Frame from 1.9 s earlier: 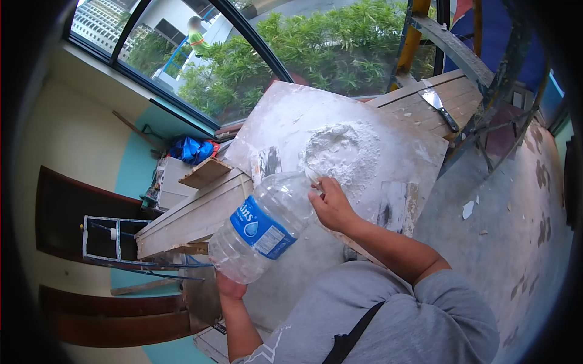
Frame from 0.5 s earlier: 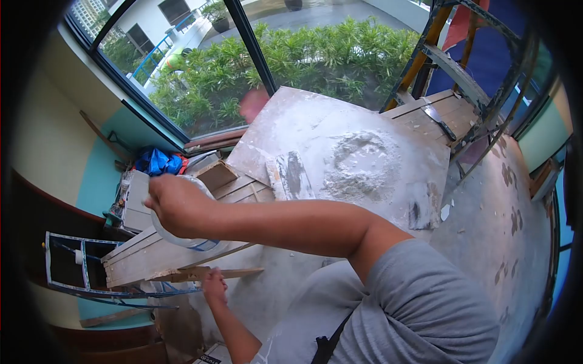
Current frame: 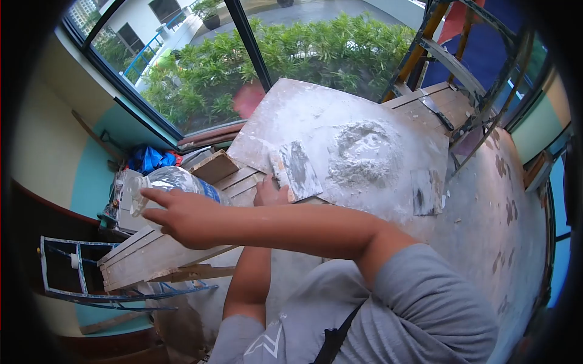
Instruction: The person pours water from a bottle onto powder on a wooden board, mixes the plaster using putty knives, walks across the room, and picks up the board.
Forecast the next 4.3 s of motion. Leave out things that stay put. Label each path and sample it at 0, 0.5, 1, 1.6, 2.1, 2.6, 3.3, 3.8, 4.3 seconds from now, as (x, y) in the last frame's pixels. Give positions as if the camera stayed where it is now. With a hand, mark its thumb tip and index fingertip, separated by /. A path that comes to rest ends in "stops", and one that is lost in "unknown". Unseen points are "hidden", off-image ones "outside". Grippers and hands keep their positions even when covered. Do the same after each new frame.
clear plastic water bottle with blue label: (180, 193) (187, 206) stops
wide metal scraper with orange wooden grip: (294, 172) (293, 182) (342, 158) (353, 117) (360, 120) (317, 136) (341, 145) (355, 120) (314, 180)
metal scraper with pale wooden grip: (426, 192) (426, 192) (426, 191) (421, 170) (410, 128) (393, 129) (413, 177) (404, 175) (419, 161)
left hand: (287, 186)/(268, 174) (288, 182)/(283, 177) (344, 159)/(326, 153) (343, 124)/(344, 112) (350, 123)/(353, 111) (311, 150)/(300, 139) (342, 142)/(328, 131) (354, 130)/(347, 118) (307, 175)/(298, 170)
right hand: (166, 231)/(150, 214) (438, 192)/(448, 187) (436, 197)/(439, 195) (429, 170)/(431, 167) (415, 135)/(416, 129) (401, 138)/(403, 132) (418, 177)/(422, 172) (405, 173)/(412, 166) (423, 158)/(426, 152)

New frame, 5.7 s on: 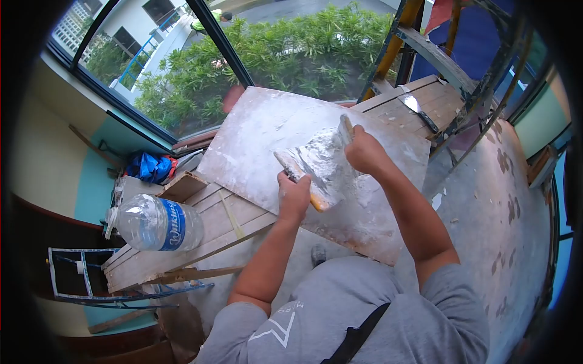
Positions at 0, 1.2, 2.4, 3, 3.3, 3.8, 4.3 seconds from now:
wide metal scraper with orange wooden grip: (308, 177) (286, 209) (299, 196) (291, 207) (319, 188) (330, 190) (270, 166)
metal scraper with pale wooden grip: (343, 137) (340, 149) (356, 134) (405, 174) (403, 193) (412, 201) (380, 182)
left hand: (307, 175)/(293, 172) (284, 214)/(277, 205) (293, 197)/(288, 193) (284, 208)/(279, 202) (312, 189)/(303, 182) (325, 185)/(315, 181) (263, 159)/(262, 158)
right hand: (353, 145)/(357, 136) (345, 147)/(354, 141) (353, 131)/(360, 128) (409, 170)/(411, 167) (409, 188)/(408, 185) (419, 195)/(417, 191) (387, 176)/(389, 176)

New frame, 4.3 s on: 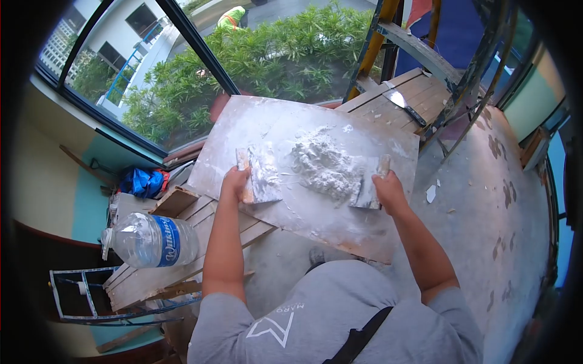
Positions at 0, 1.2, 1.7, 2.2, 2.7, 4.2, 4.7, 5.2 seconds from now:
wide metal scraper with orange wooden grip: (259, 175) (316, 144) (282, 134) (327, 155) (306, 214) (269, 221) (287, 197) (261, 213)
metal scraper with pale wooden grip: (370, 182) (396, 200) (408, 217) (396, 214) (398, 208) (325, 151) (406, 182) (359, 141)
left hand: (251, 168)/(250, 167) (312, 156)/(307, 144) (278, 132)/(276, 121) (312, 155)/(315, 142) (300, 214)/(294, 206) (262, 222)/(259, 214) (280, 194)/(278, 188) (251, 215)/(248, 208)
right hand: (376, 175)/(379, 175) (405, 196)/(403, 189) (415, 213)/(414, 207) (404, 212)/(403, 204) (407, 204)/(404, 199) (330, 142)/(336, 139) (413, 173)/(413, 172) (357, 128)/(365, 129)

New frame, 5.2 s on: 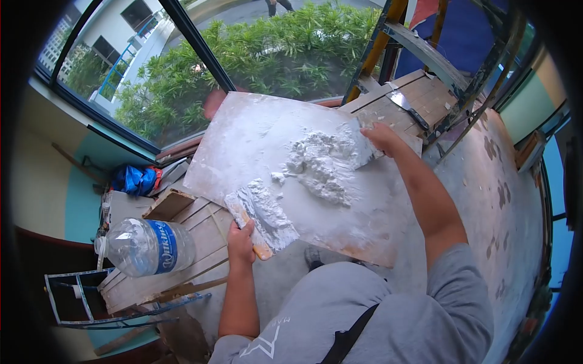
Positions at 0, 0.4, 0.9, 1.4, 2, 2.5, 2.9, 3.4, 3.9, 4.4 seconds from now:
wide metal scraper with orange wooden grip: (261, 217) (269, 195) (275, 205) (303, 184) (280, 216) (260, 164) (310, 139) (276, 206) (326, 155) (270, 198)
metal scraper with pale wooden grip: (363, 143) (314, 148) (409, 193) (408, 199) (364, 179) (373, 175) (395, 211) (403, 204) (404, 203) (397, 188)
left hand: (252, 220)/(249, 212) (262, 187)/(259, 181) (270, 207)/(263, 197) (303, 182)/(294, 174) (270, 218)/(265, 209) (254, 157)/(253, 155) (309, 135)/(312, 121) (268, 208)/(264, 199) (319, 165)/(312, 155) (263, 201)/(260, 191)
right hand: (361, 130)/(369, 131) (319, 142)/(326, 138) (419, 187)/(417, 183) (418, 192)/(412, 188) (366, 169)/(371, 171) (379, 169)/(381, 170) (406, 207)/(406, 201) (414, 198)/(411, 194) (415, 197)/(411, 194) (406, 180)/(408, 180)

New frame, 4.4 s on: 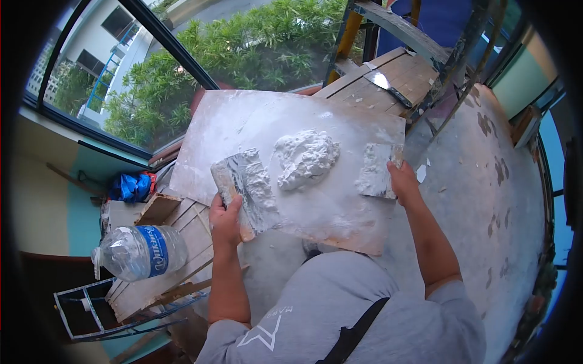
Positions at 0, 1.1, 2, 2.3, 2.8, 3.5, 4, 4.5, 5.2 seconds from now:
wide metal scraper with orange wooden grip: (245, 193) (256, 157) (296, 182) (282, 145) (258, 159) (267, 168) (270, 186) (244, 172) (269, 198)
metal scraper with pale wooden grip: (380, 171) (301, 153) (317, 164) (318, 184) (321, 170) (313, 176) (323, 147) (321, 182) (310, 193)
left hand: (238, 197)/(235, 187) (256, 186)/(247, 170) (275, 199)/(287, 183) (267, 163)/(267, 145) (255, 178)/(246, 171) (266, 196)/(259, 186) (262, 204)/(255, 188) (230, 152)/(230, 150) (259, 175)/(276, 178)
right hand: (388, 162)/(392, 162) (307, 138)/(302, 138) (324, 152)/(320, 156) (331, 172)/(326, 175) (331, 161)/(324, 159) (320, 164)/(315, 162) (339, 137)/(329, 134) (333, 172)/(322, 175) (321, 181)/(304, 179)

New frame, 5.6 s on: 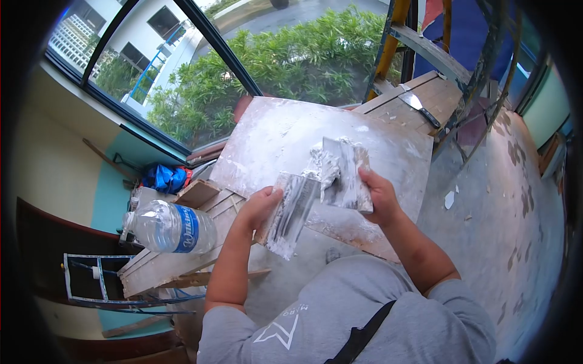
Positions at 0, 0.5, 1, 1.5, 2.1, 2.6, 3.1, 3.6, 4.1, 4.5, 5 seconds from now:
wide metal scraper with orange wooden grip: (288, 214) (289, 186) (255, 175) (306, 205) (316, 187) (329, 141) (283, 172) (313, 167) (302, 194) (260, 166) (309, 202)
metal scraper with pale wooden grip: (346, 174) (331, 215) (356, 173) (353, 179) (342, 200) (399, 205) (403, 205) (385, 195) (347, 192) (359, 178) (357, 177)
left hand: (275, 186)/(286, 191) (274, 169)/(291, 173) (246, 179)/(242, 169) (308, 216)/(306, 207) (307, 197)/(315, 183) (315, 152)/(313, 139) (280, 164)/(271, 157) (301, 170)/(312, 164) (297, 171)/(307, 174) (257, 185)/(250, 177) (300, 222)/(301, 207)
right hand: (360, 170)/(344, 166) (337, 201)/(322, 202) (370, 167)/(359, 162) (364, 171)/(356, 167) (352, 191)/(348, 188) (409, 200)/(406, 198) (412, 198)/(408, 194) (399, 189)/(392, 185) (361, 181)/(343, 178) (372, 172)/(362, 167) (374, 172)/(366, 163)

